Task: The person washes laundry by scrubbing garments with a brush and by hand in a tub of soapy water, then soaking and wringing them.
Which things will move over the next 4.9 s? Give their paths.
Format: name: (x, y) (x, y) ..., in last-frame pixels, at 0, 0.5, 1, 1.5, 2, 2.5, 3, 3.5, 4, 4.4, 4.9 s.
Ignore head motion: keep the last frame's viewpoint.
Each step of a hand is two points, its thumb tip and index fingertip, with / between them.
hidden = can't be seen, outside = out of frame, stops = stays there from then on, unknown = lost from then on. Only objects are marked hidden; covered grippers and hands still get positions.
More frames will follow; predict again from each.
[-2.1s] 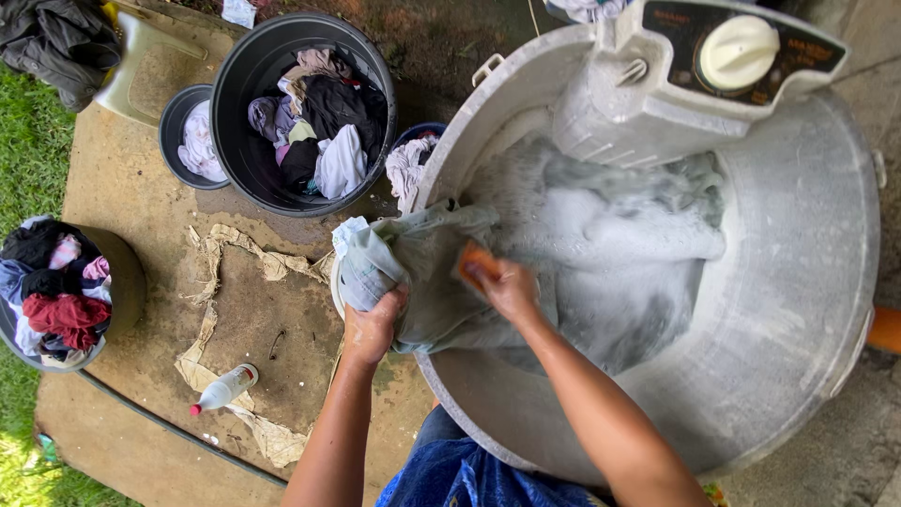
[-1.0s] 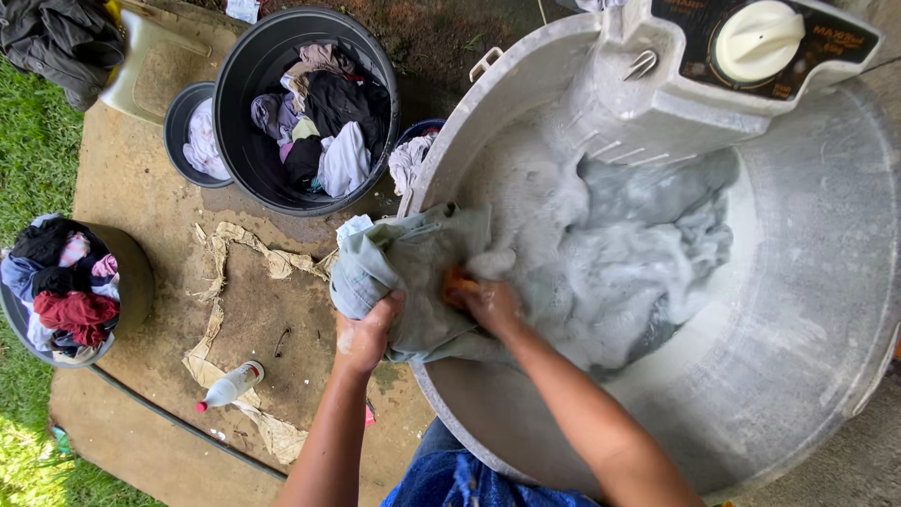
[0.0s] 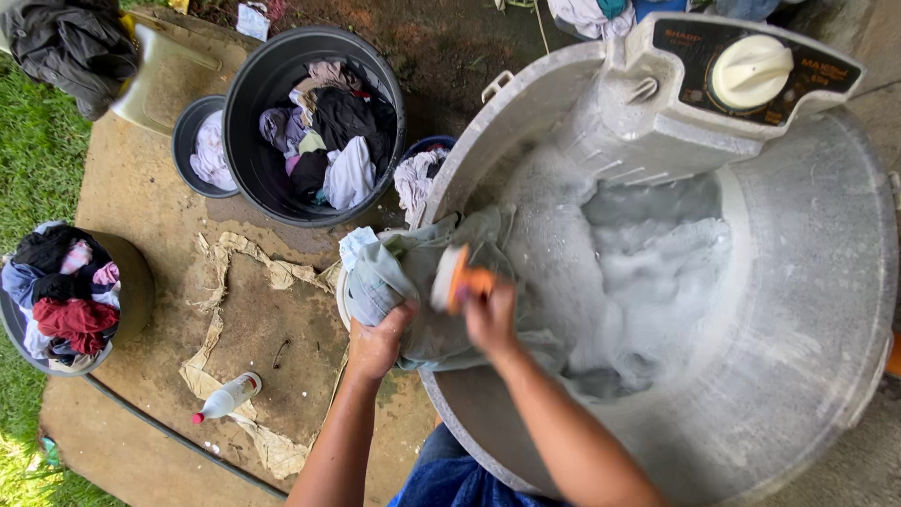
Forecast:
pale grey-green garment: (420, 289) (438, 287) (459, 295) (521, 326) (645, 390) (499, 288) (465, 274) (458, 273) (459, 270) stops
orange scrub brush: (458, 280) (438, 299) (540, 244) (742, 295) outside (670, 294) (558, 297) (477, 299) (475, 300) (492, 343) (513, 348)
left hand: (407, 308)/(405, 288) (407, 304)/(414, 286) (449, 306)/(457, 289) (412, 225)/(463, 233) (379, 211)/(453, 210) (431, 277)/(418, 229) (402, 274)/(394, 253) (406, 281)/(401, 256) (411, 281)/(409, 262) (418, 276)/(415, 258) (417, 269)/(416, 257)
right hand: (464, 288)/(459, 289) (455, 288)/(450, 284) (515, 267)/(514, 255) (679, 324)/(691, 302) outside (629, 307)/(653, 294) (538, 383)/(546, 382) (475, 292)/(473, 292) (468, 302)/(472, 301) (477, 306)/(473, 311) (495, 305)/(497, 308)

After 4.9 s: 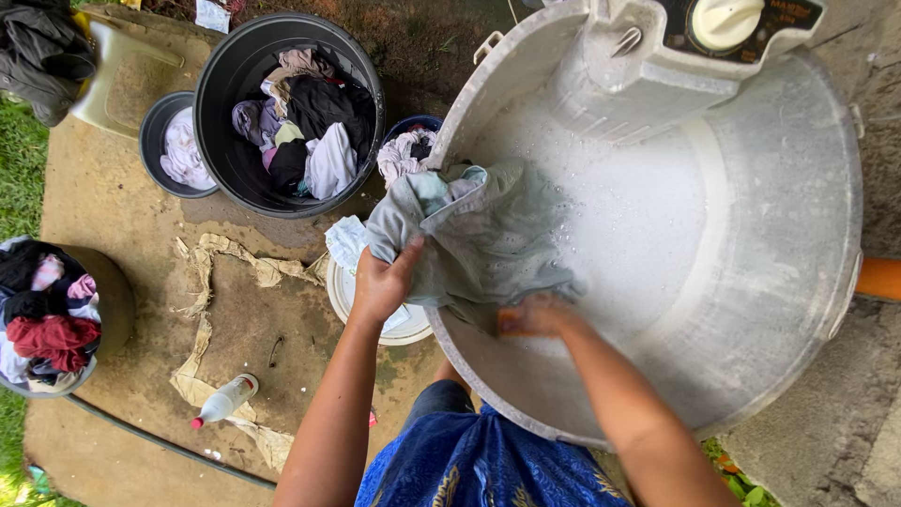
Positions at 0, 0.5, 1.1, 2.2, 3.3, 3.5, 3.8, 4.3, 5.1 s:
pale grey-green garment: (465, 237) (476, 245) (483, 205) (737, 270) (542, 249) (516, 239) (577, 274) (427, 136) (434, 242)
orange scrub brush: (514, 321) (549, 331) (611, 253) outside (711, 194) (725, 209) (794, 205) (556, 210) (642, 295)
left hand: (418, 241)/(415, 231) (419, 232)/(414, 240) (428, 229)/(489, 206) (303, 165)/(485, 122) (457, 277)/(468, 229) (457, 271)/(445, 257) (517, 266)/(512, 201) (400, 317)/(384, 89) (369, 276)/(368, 256)
right hand: (494, 279)/(495, 284) (531, 321)/(538, 316) (578, 281)/(575, 268) outside (648, 217)/(664, 222) (666, 257)/(685, 252) (721, 238)/(731, 241) (519, 237)/(523, 189) (598, 320)/(610, 320)

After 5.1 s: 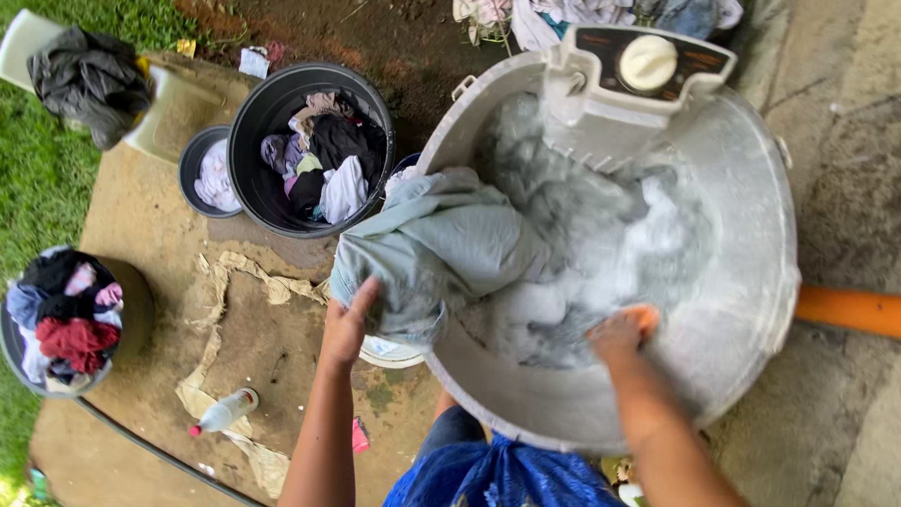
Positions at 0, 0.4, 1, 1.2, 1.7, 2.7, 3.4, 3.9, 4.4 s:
pale grey-green garment: (434, 253) (428, 262) (430, 265) (417, 261) (421, 259) (427, 264) (421, 264) stops
orange scrub brush: (636, 320) (581, 311) (483, 297) (447, 292) (439, 267) (477, 333) (447, 279) (444, 310) (463, 328)
left hand: (374, 280)/(374, 265) (392, 275)/(379, 259) (399, 291)/(389, 268) (400, 295)/(393, 277) (401, 295)/(391, 278) (403, 302)/(396, 280) (401, 298)/(392, 281) (397, 292)/(387, 271) (391, 286)/(382, 270)
right hand: (594, 343)/(606, 344) (454, 353)/(449, 337) (477, 314)/(477, 311) (458, 294)/(452, 289) (434, 278)/(430, 284) (474, 351)/(473, 353) (458, 294)/(448, 281) (442, 305)/(441, 309) (456, 319)/(461, 328)

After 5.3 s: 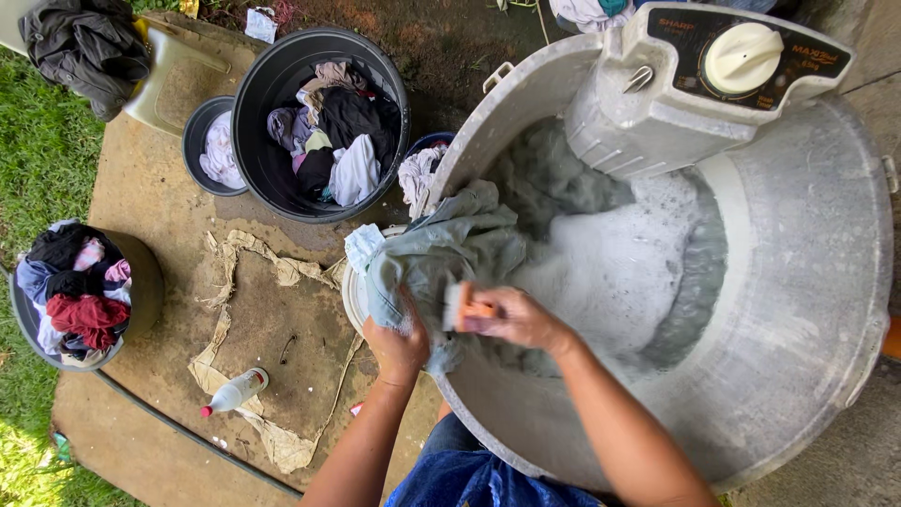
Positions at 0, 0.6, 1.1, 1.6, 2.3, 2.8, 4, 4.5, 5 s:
pale grey-green garment: (436, 261) (450, 256) (480, 278) (530, 305) (455, 210) (557, 286) (648, 341) (564, 303) (570, 318)
orange scrub brush: (465, 307) (584, 248) (781, 36) (761, 23) (873, 71) stops
left hand: (405, 293)/(397, 276) (409, 284)/(400, 277) (429, 280)/(380, 268) (461, 272)/(472, 298) (112, 265)/(396, 96) (532, 263)/(544, 267) (579, 309)/(561, 271) (651, 381)/(641, 359) (553, 253)/(549, 252)
right hand: (474, 329)/(484, 322) (589, 255)/(593, 249) (775, 47)/(816, 6) (757, 24)/outside (621, 271)/(629, 214) (589, 272)/(592, 252) (761, 371)/(770, 298) (596, 299)/(583, 292) (624, 310)/(606, 292)

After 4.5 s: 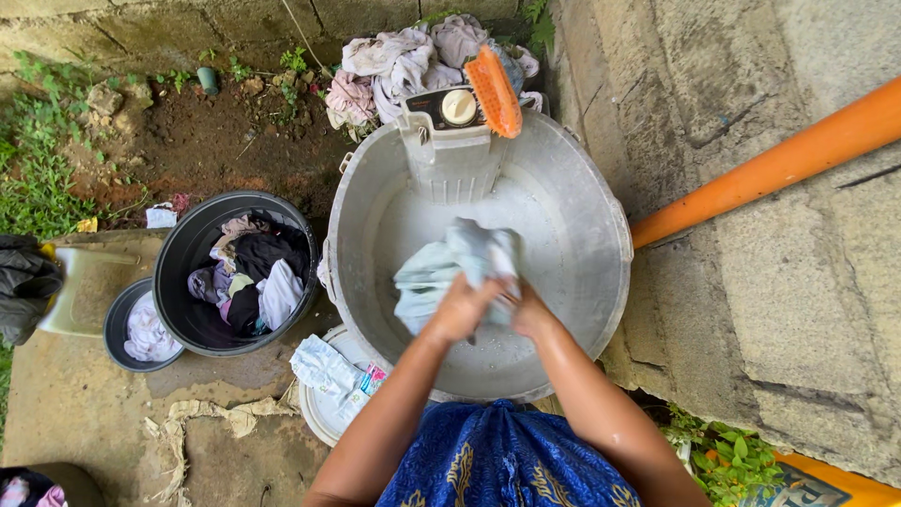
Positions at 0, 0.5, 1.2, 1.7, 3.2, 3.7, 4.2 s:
pale grey-green garment: (453, 275) (468, 291) (464, 282) (501, 264) (560, 309) (468, 274) (480, 224)
left hand: (504, 282)/(505, 282) (430, 242)/(438, 252) (481, 238)/(488, 195) (409, 276)/(413, 270) (591, 330)/(605, 308) (366, 243)/(390, 245) (278, 186)/(309, 181)
right hand: (482, 274)/(474, 275) (500, 271)/(489, 270) (468, 283)/(495, 246) (541, 233)/(537, 233) (525, 265)/(505, 262) (571, 257)/(571, 238) (667, 184)/(676, 173)

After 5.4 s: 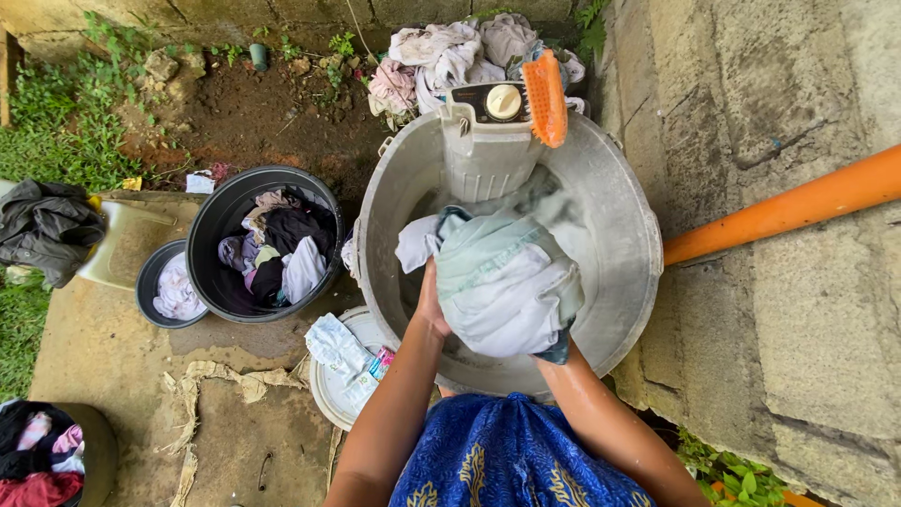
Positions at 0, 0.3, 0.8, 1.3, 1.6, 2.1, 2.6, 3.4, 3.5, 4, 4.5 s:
pale grey-green garment: (500, 279) (481, 284) (476, 291) (512, 288) (524, 252) (503, 237) (505, 261) (501, 302) (502, 306) (477, 271) (314, 250)
left hand: (441, 249)/(481, 247) (418, 254)/(444, 249) (426, 265)/(436, 250) (506, 289)/(518, 274) (474, 238)/(479, 167) (423, 225)/(459, 210) (439, 233)/(473, 230) (522, 281)/(518, 275) (521, 280)/(510, 279) (455, 218)/(444, 230) (341, 266)/(319, 261)
right hand: (497, 282)/(518, 235) (540, 299)/(547, 271) (537, 272)/(523, 254) (545, 280)/(531, 236) (619, 220)/(575, 200) (603, 232)/(571, 209) (549, 238)/(558, 219) (456, 357)/(450, 354) (449, 358)/(446, 352) (492, 278)/(507, 265) (361, 302)/(366, 272)

